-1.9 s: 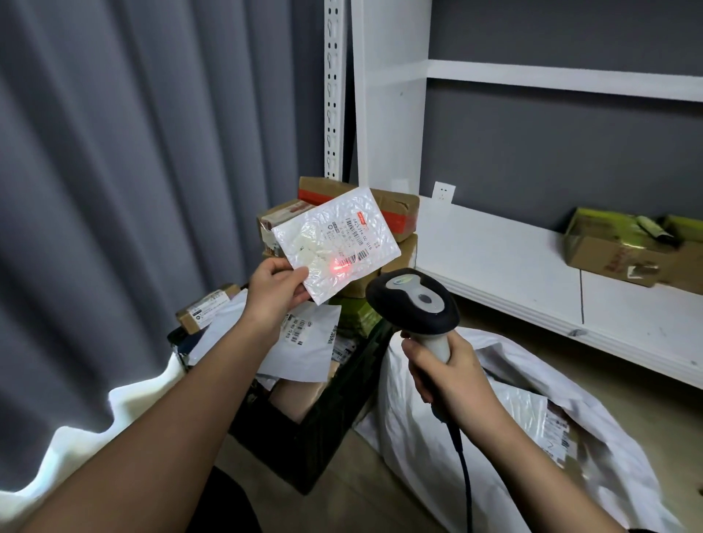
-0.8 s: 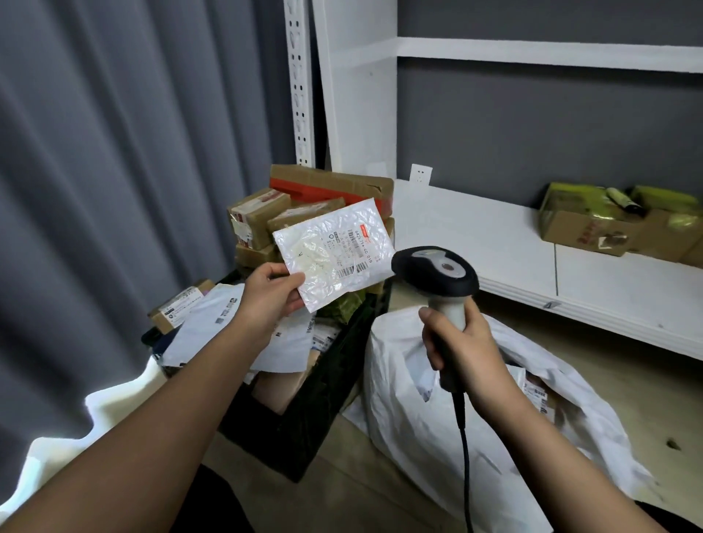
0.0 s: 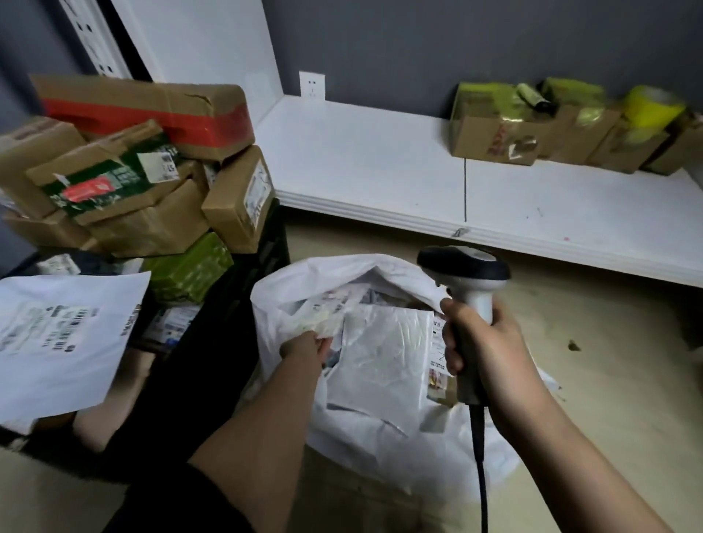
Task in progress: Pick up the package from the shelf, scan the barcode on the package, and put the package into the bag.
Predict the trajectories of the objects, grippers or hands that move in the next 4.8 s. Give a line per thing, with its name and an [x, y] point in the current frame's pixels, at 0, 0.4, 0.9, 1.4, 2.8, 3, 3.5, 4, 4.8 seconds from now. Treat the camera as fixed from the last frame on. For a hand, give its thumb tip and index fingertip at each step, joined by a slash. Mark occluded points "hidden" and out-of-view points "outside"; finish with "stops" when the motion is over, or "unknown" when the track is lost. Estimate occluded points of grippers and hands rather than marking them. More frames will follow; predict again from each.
handheld barcode scanner: [469, 291] [441, 286] [239, 292] [111, 315] [254, 251] [276, 254] [102, 332] [115, 320] [498, 276]
small glossy white bubble mailer: [325, 314] [344, 305] stops
flat white poly mailer: [57, 339] [57, 339] [38, 337] [84, 326] [172, 336] [150, 279] [70, 229] [60, 231] [365, 358]
left hand: [321, 336]/[319, 335] [334, 341]/[343, 357] [47, 347]/[44, 323] outside [56, 340]/[86, 326] [25, 308]/[32, 289] outside/[6, 257] [5, 283]/[20, 258] [331, 365]/[331, 362]
right hand: [442, 298]/[451, 306] [414, 293]/[427, 301] [208, 310]/[223, 312] [83, 338]/[103, 338] [223, 301]/[222, 270] [235, 283]/[243, 268] [34, 389]/[87, 374] [49, 382]/[97, 359] [468, 285]/[479, 284]

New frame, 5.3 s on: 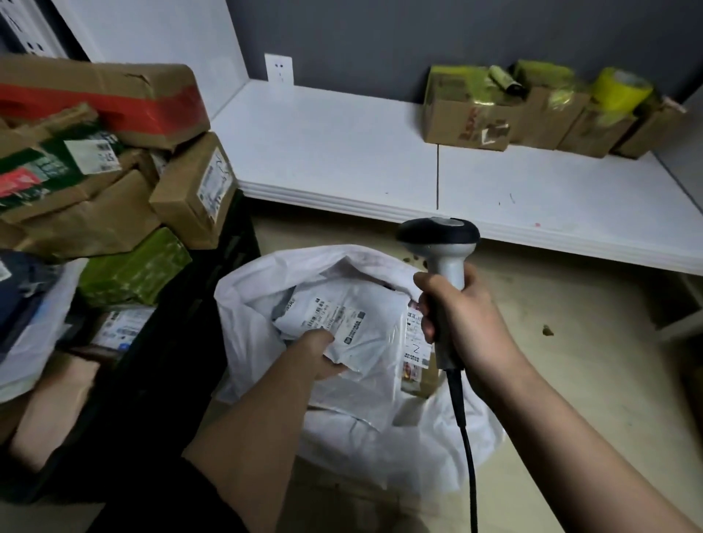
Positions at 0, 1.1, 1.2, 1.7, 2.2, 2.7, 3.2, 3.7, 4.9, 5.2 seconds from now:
handheld barcode scanner: [444, 259] outside outside outside outside [23, 294] [124, 335] outside [87, 363] [346, 276]
flat white poly mailer: [346, 322] [340, 338] stops
small brown cardboard box: hidden outside outside outside outside outside outside outside outside [159, 306]
left hand: [334, 341]/[336, 343] outside outside outside outside outside outside outside [14, 290]/outside [164, 328]/[127, 265]
right hand: [417, 275]/[427, 272] outside outside outside outside outside [99, 375]/[113, 378] outside [53, 402]/[58, 382] [306, 292]/[326, 291]

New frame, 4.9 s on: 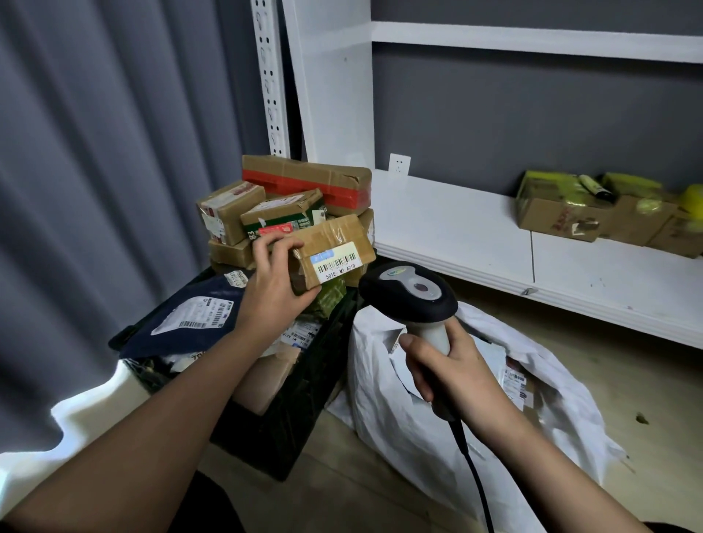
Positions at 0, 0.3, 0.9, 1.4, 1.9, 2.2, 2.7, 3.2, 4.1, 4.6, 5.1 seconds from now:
handheld barcode scanner: [420, 316] [513, 305] [618, 345] [623, 351] [536, 350] [417, 354] [345, 342] [356, 343] [371, 329] [459, 306] [501, 300]
small brown cardboard box: [332, 252] [394, 308] [542, 404] [546, 393] [535, 397] [527, 400] stops
navy blue poly mailer: [192, 315] [192, 315] [192, 315] [192, 315] [192, 315] [192, 315] [202, 314] [208, 311] [254, 278] [397, 266] [385, 339]
left hand: [319, 288]/[299, 245] [380, 324]/[366, 284] [528, 415]/[510, 377] [537, 414]/[518, 390] [383, 363]/[388, 360] [232, 348]/[235, 336] [179, 345]/[183, 300] [188, 347]/[189, 299] [218, 342]/[223, 289] [369, 348]/[371, 321] [341, 313]/[274, 254]
right hand: [399, 332]/[407, 323] [490, 311]/[496, 313] [595, 348]/[597, 348] [602, 351]/[603, 357] [515, 357]/[520, 364] [400, 369]/[408, 370] [327, 356]/[335, 360] [338, 358]/[346, 362] [325, 348]/[345, 345] [380, 296]/[432, 296] [455, 316]/[444, 302]

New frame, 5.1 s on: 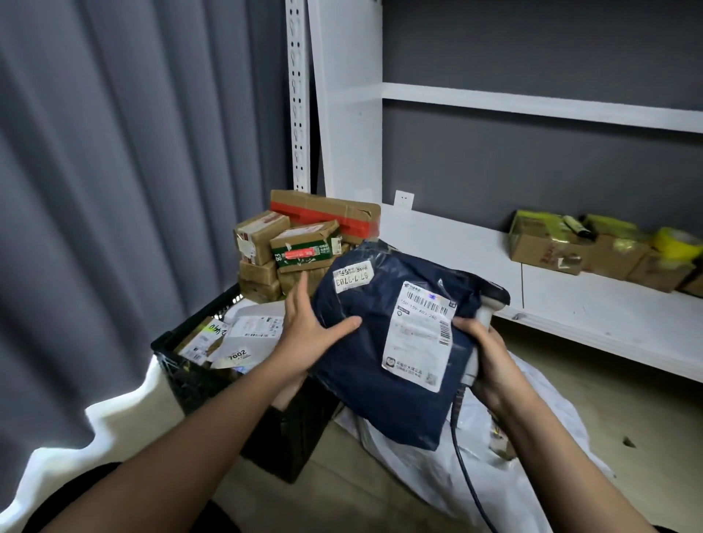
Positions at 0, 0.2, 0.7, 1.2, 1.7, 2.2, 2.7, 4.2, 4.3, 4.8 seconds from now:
handheld barcode scanner: [483, 310] [491, 305] [488, 301] [438, 324] [438, 328] [447, 328] [558, 351] [499, 353] [482, 345] [384, 339]
navy blue poly mailer: [393, 341] [395, 347] [362, 318] [348, 296] [347, 298] [357, 301] [469, 378] [447, 372] stops
white padded mailer marked 7002: [250, 336] [250, 336] [250, 336] [250, 336] [250, 336] [250, 336] [250, 336] [250, 336] [250, 336] [264, 329]
left hand: [361, 316]/[308, 271] [352, 324]/[335, 306] [316, 315]/[317, 303] [309, 314]/[307, 301] [310, 316]/[305, 303] [317, 317]/[315, 303] [411, 382]/[419, 377] [392, 442]/[398, 421] [377, 412]/[378, 403] [277, 366]/[270, 338]
right hand: [448, 321]/[440, 311] [454, 318]/[438, 311] [462, 306]/[466, 302] [416, 336]/[421, 340] [421, 342]/[425, 345] [428, 338]/[437, 341] [536, 357]/[549, 358] [483, 359]/[495, 363] [465, 354]/[476, 355] [371, 352]/[380, 349]

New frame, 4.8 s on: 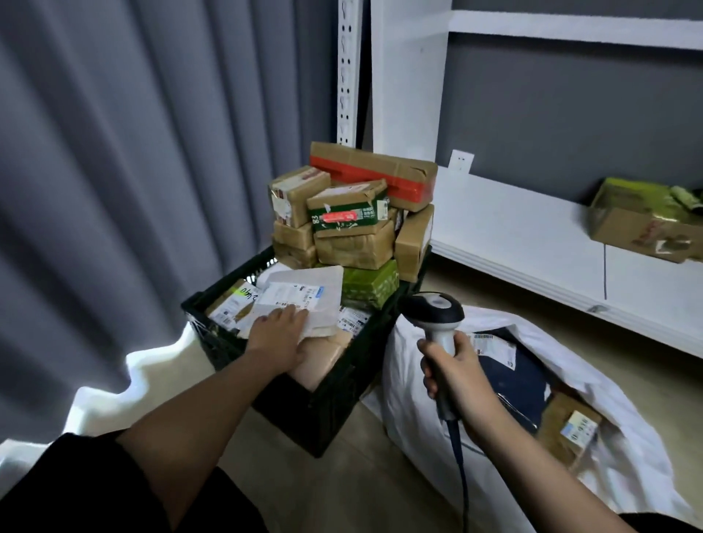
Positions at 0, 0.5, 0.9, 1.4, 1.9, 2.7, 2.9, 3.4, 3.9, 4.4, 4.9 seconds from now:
handheld barcode scanner: [437, 330] [460, 312] [494, 294] [587, 298] [562, 308] [488, 320] [516, 318] [675, 376] [646, 365] [628, 362] [543, 321]
white padded mailer marked 7002: [294, 301] [336, 284] [439, 298] [452, 288] [401, 263] [400, 256] [411, 273] [483, 388] [488, 364] [491, 374] [481, 379]
left hand: [307, 342]/[301, 310] [337, 263]/[329, 288] [413, 249]/[444, 271] [401, 301]/[402, 298] [368, 285]/[365, 270] [379, 289]/[374, 278] [387, 299]/[383, 285] [447, 395]/[442, 387] [479, 371]/[442, 343] [505, 420]/[488, 413] [405, 292]/[404, 288]
right hand: [420, 343]/[431, 341] [419, 328]/[429, 314] [439, 321]/[475, 289] [525, 316]/[514, 302] [524, 317]/[536, 321] [463, 332]/[471, 339] [486, 325]/[497, 329] [635, 372]/[651, 381] [621, 363]/[625, 375] [598, 360]/[604, 365] [516, 325]/[524, 332]

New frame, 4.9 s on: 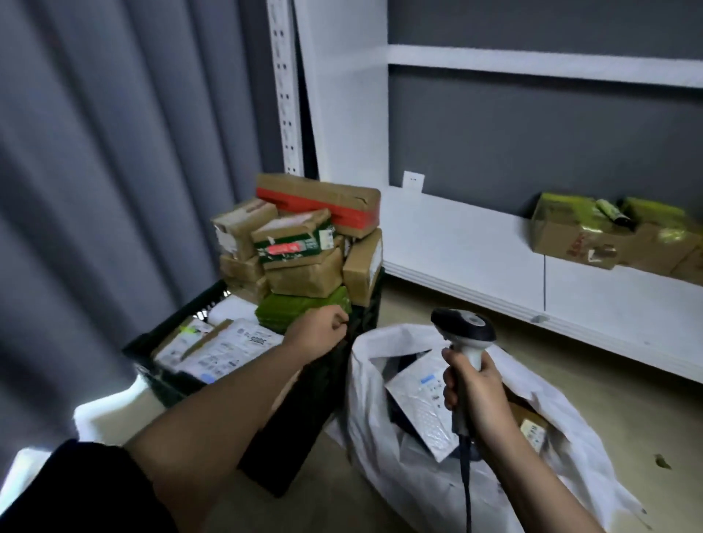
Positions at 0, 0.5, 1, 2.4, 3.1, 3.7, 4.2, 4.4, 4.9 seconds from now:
handheld barcode scanner: [466, 346] [379, 272] [375, 270] [515, 325] [468, 302] [400, 357] [408, 363] [415, 362] [554, 373]
cardboard box with green tape and red sticker: [293, 238] [297, 236] [296, 238] [402, 275] [344, 308] [320, 309] [324, 310] [327, 311] [414, 382]
left hand: [346, 323]/[346, 318] [290, 274]/[276, 217] [309, 267]/[318, 213] [457, 355]/[478, 320] [325, 329]/[326, 322] [327, 324]/[311, 319] [329, 326]/[316, 323] [330, 328]/[319, 327] [417, 386]/[389, 355]
right hand: [442, 352]/[450, 358] [360, 283]/[368, 284] [358, 279]/[364, 280] [483, 286]/[470, 295] [429, 309]/[444, 318] [377, 373]/[381, 375] [387, 382]/[389, 384] [393, 379]/[401, 381] [529, 381]/[539, 381]

